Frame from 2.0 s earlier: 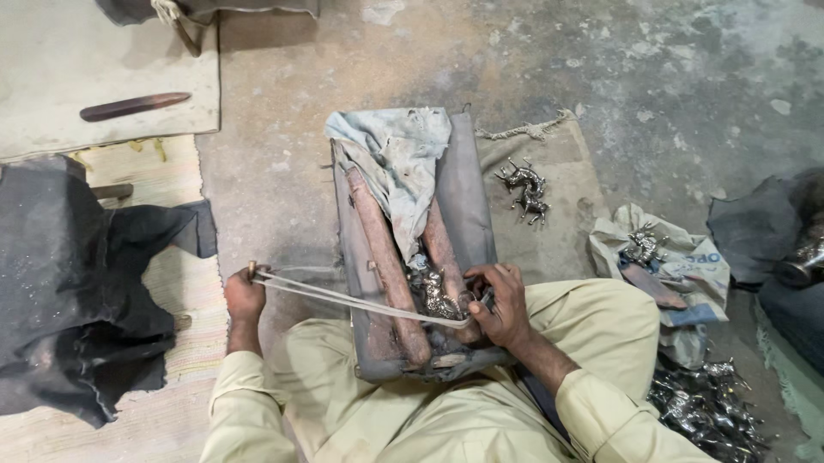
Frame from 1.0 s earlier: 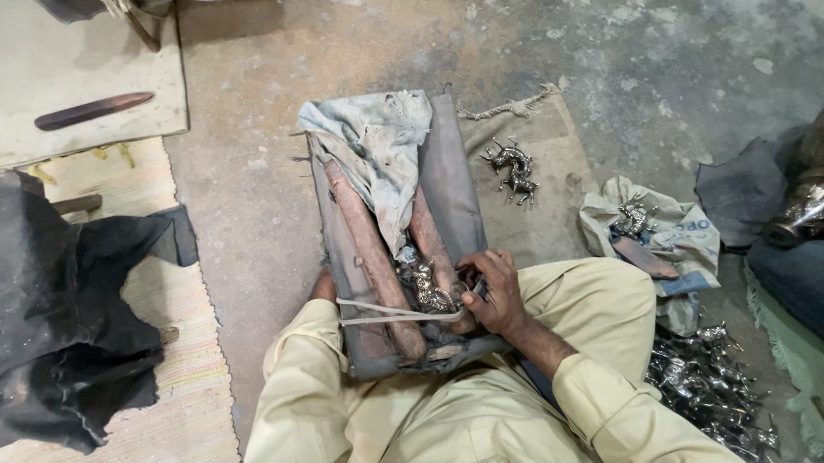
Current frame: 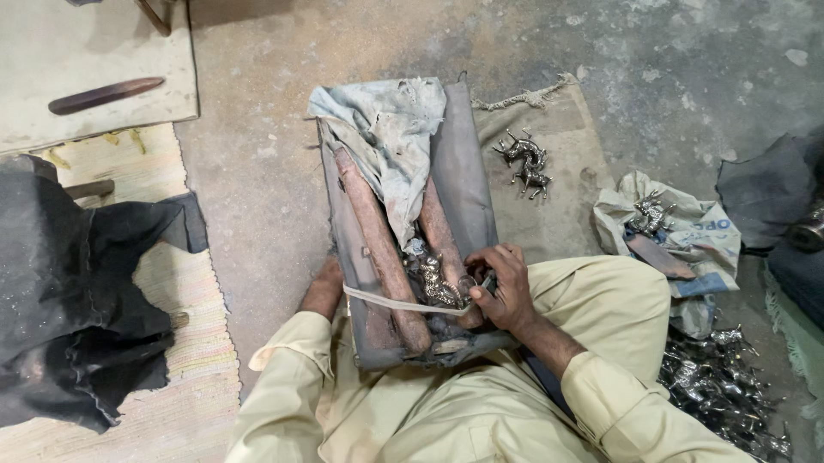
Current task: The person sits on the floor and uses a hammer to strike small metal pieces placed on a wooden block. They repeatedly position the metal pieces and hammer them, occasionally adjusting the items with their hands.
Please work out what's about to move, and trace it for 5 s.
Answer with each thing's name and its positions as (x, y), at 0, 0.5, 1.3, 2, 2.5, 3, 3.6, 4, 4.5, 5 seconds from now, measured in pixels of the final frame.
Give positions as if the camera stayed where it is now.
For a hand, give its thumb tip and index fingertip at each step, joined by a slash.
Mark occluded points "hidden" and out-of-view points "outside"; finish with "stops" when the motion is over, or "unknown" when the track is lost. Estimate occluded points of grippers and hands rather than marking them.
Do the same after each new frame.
white cord loop: (402, 305) (403, 303) (428, 310) (458, 314) stops
dark wooden hammer stick: (546, 379) (546, 379) (546, 379) (554, 301) (538, 219) (562, 219) (517, 204) (513, 203) (493, 213) (463, 214)
small orange-brown chisel: hidden hidden (312, 278) (424, 244) (426, 242) (429, 241) (428, 242) (428, 244) (430, 252) (432, 255)
left hand: (353, 249)/(354, 243) (369, 246)/(372, 234) (333, 288)/(319, 269) (436, 258)/(417, 238) (435, 254)/(416, 235) (437, 253)/(418, 238) (440, 253)/(419, 237) (440, 255)/(422, 239) (445, 259)/(426, 251) (445, 263)/(427, 248)
right hand: (472, 292)/(472, 260) (470, 285)/(470, 256) (528, 241)/(510, 235) (544, 283)/(529, 281) (524, 225)/(522, 191) (537, 188)/(503, 156) (531, 173)/(502, 153) (522, 161)/(490, 139) (512, 166)/(483, 146) (500, 180)/(504, 151)

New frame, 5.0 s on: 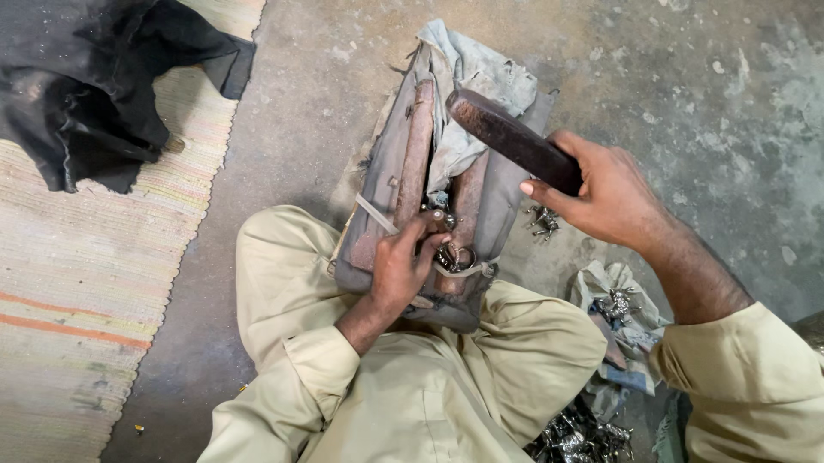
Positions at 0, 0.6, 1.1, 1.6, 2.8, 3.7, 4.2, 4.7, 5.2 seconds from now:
dark wooden hammer stick: (538, 157) (584, 204) (581, 200) (579, 191) (542, 226) (599, 194) (599, 191) (585, 195) (595, 186)
small orange-brown chisel: (436, 221) (439, 227) (437, 223) (439, 222) (453, 194) (457, 195) (461, 195) stops
left hand: (442, 235)/(437, 212) (439, 238)/(435, 220) (438, 236)/(436, 214) (433, 236)/(436, 210) (455, 210)/(454, 182) (448, 209)/(457, 180) (457, 212)/(461, 183) (458, 213)/(459, 185) (459, 217)/(459, 194)
right hand: (534, 190)/(551, 169) (561, 211)/(545, 184) (559, 208)/(546, 177) (561, 199)/(547, 172) (525, 249)/(546, 235) (576, 203)/(586, 170) (583, 202)/(589, 174) (568, 210)/(575, 184) (580, 205)/(573, 175)

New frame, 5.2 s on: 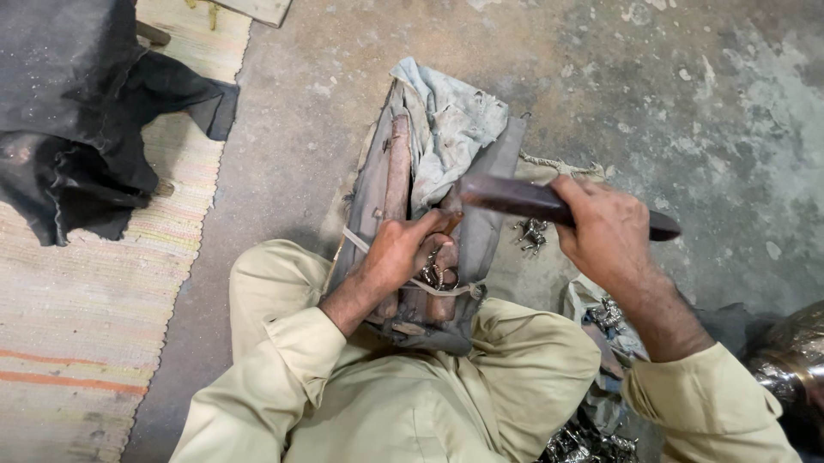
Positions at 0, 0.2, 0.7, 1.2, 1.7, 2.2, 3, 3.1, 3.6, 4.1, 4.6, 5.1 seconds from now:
dark wooden hammer stick: (569, 208) (566, 200) (576, 204) (564, 200) (567, 196) (563, 199) (572, 203) (543, 170) (496, 261) (466, 267) (466, 254) (462, 251)
small orange-brown chisel: (449, 224) (447, 223) (450, 211) (447, 210) (448, 208) (447, 209) (445, 210) (445, 212) (418, 221) (418, 209) (417, 196) (417, 195)
left hand: (446, 240)/(445, 218) (446, 238)/(444, 214) (448, 230)/(444, 203) (446, 232)/(440, 202) (442, 232)/(443, 201) (441, 233)/(442, 202) (443, 236)/(443, 203) (441, 238)/(441, 203) (419, 241)/(418, 214) (418, 231)/(417, 198) (431, 215)/(427, 178) (426, 216)/(426, 190)
right hand: (561, 221)/(552, 193) (562, 222)/(554, 193) (563, 212)/(558, 184) (558, 210)/(549, 179) (559, 210)/(544, 177) (549, 205)/(546, 175) (559, 215)/(543, 182) (547, 205)/(551, 174) (470, 280)/(476, 276) (440, 273)/(448, 281) (435, 249)/(446, 259) (433, 252)/(443, 263)

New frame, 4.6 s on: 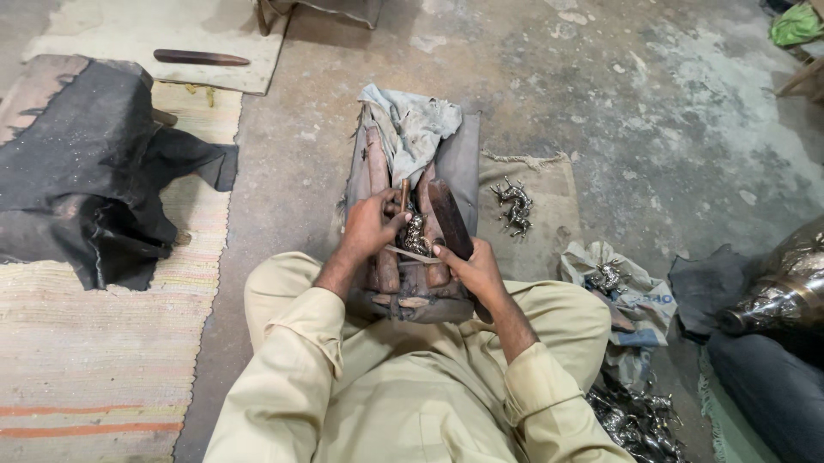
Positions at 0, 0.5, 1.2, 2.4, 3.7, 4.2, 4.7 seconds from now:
dark wooden hammer stick: (457, 242) (453, 239) (479, 256) (510, 267) (518, 273) (524, 288) (509, 269)
small orange-brown chisel: (403, 198) (403, 199) (421, 219) (435, 235) (439, 243) (440, 241) (439, 230)
left hand: (418, 212)/(408, 182) (414, 214)/(410, 194) (420, 240)/(418, 221) (422, 243)/(433, 227) (412, 250)/(440, 233) (408, 249)/(441, 233) (426, 240)/(437, 220)
right hand: (428, 242)/(441, 251) (428, 245)/(439, 255) (451, 257)/(458, 264) (503, 287)/(520, 256) (518, 296)/(526, 267) (518, 302)/(526, 271) (506, 283)/(518, 266)

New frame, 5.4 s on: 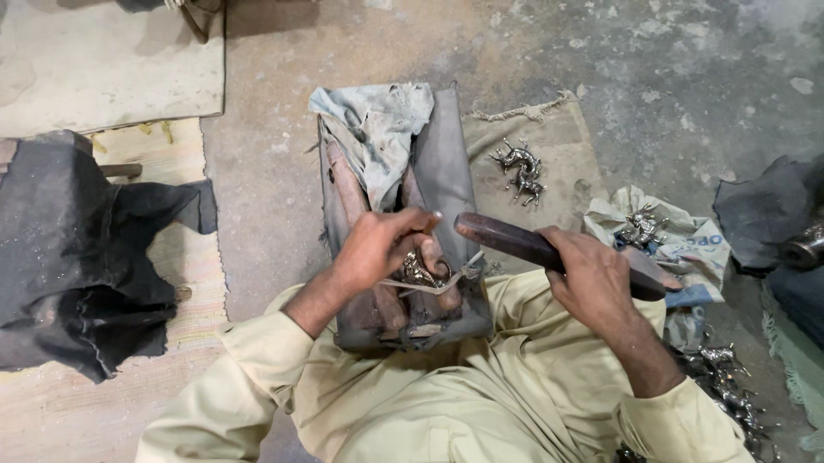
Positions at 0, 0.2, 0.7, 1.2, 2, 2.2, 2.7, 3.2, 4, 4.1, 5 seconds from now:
dark wooden hammer stick: (558, 256) (533, 252) (525, 252) (543, 240) (560, 246) (563, 250) (562, 250) (558, 261) (549, 247) (550, 262) (533, 253)
small orange-brown chisel: (429, 221) (422, 215) (429, 230) (432, 242) (441, 240) (441, 241) (447, 246) (447, 249) (445, 233) (446, 238) (411, 209)
left hand: (429, 237)/(433, 215) (419, 237)/(421, 207) (423, 252)/(427, 223) (427, 252)/(432, 232) (424, 251)/(439, 230) (422, 252)/(443, 230) (427, 259)/(442, 238) (420, 262)/(442, 241) (418, 252)/(440, 223) (414, 254)/(439, 229) (418, 234)/(410, 204)
right hand: (548, 268)/(544, 231) (526, 274)/(538, 251) (518, 273)/(530, 250) (537, 259)/(538, 220) (552, 255)/(546, 222) (556, 259)/(554, 226) (561, 262)/(566, 229) (559, 276)/(557, 246) (538, 268)/(550, 238) (544, 275)/(546, 236) (528, 278)/(538, 255)

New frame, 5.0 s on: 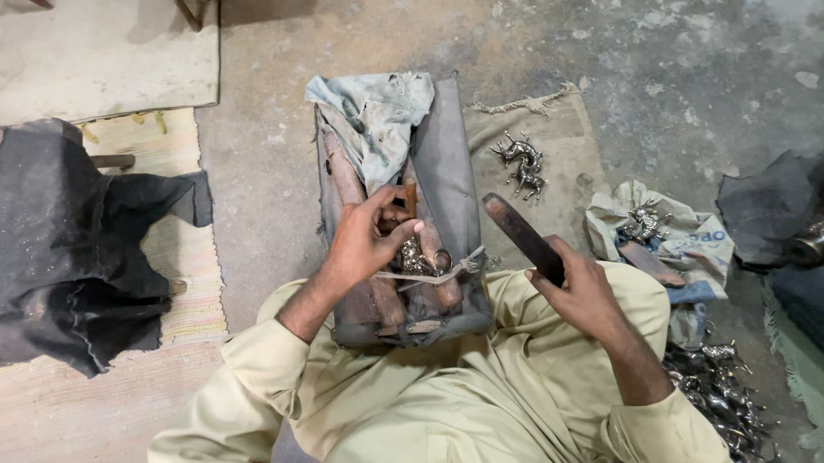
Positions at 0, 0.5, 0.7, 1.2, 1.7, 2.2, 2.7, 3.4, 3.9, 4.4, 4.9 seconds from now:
dark wooden hammer stick: (534, 248) (520, 245) (548, 239) (542, 212) (551, 234) (548, 227) (552, 238) (542, 227) (562, 228) (539, 232) (512, 250)
small orange-brown chisel: (411, 202) (437, 231) (440, 228) (442, 225) (443, 230) (446, 229) (447, 228) (446, 218) (449, 218) (390, 190) (412, 213)
left hand: (417, 228)/(409, 197) (430, 248)/(433, 221) (432, 246)/(434, 220) (436, 245)/(435, 219) (434, 247)/(438, 223) (437, 248)/(439, 224) (430, 245)/(443, 219) (437, 237)/(439, 210) (441, 243)/(441, 212) (403, 214)/(396, 192) (421, 226)/(406, 199)
right hand: (528, 274)/(539, 250) (514, 259)/(526, 235) (538, 247)/(538, 212) (548, 243)/(543, 212) (542, 239)/(545, 214) (544, 239)/(557, 218) (551, 249)/(553, 221) (539, 240)/(542, 207) (555, 240)/(552, 207) (530, 266)/(534, 244) (505, 277)/(509, 258)

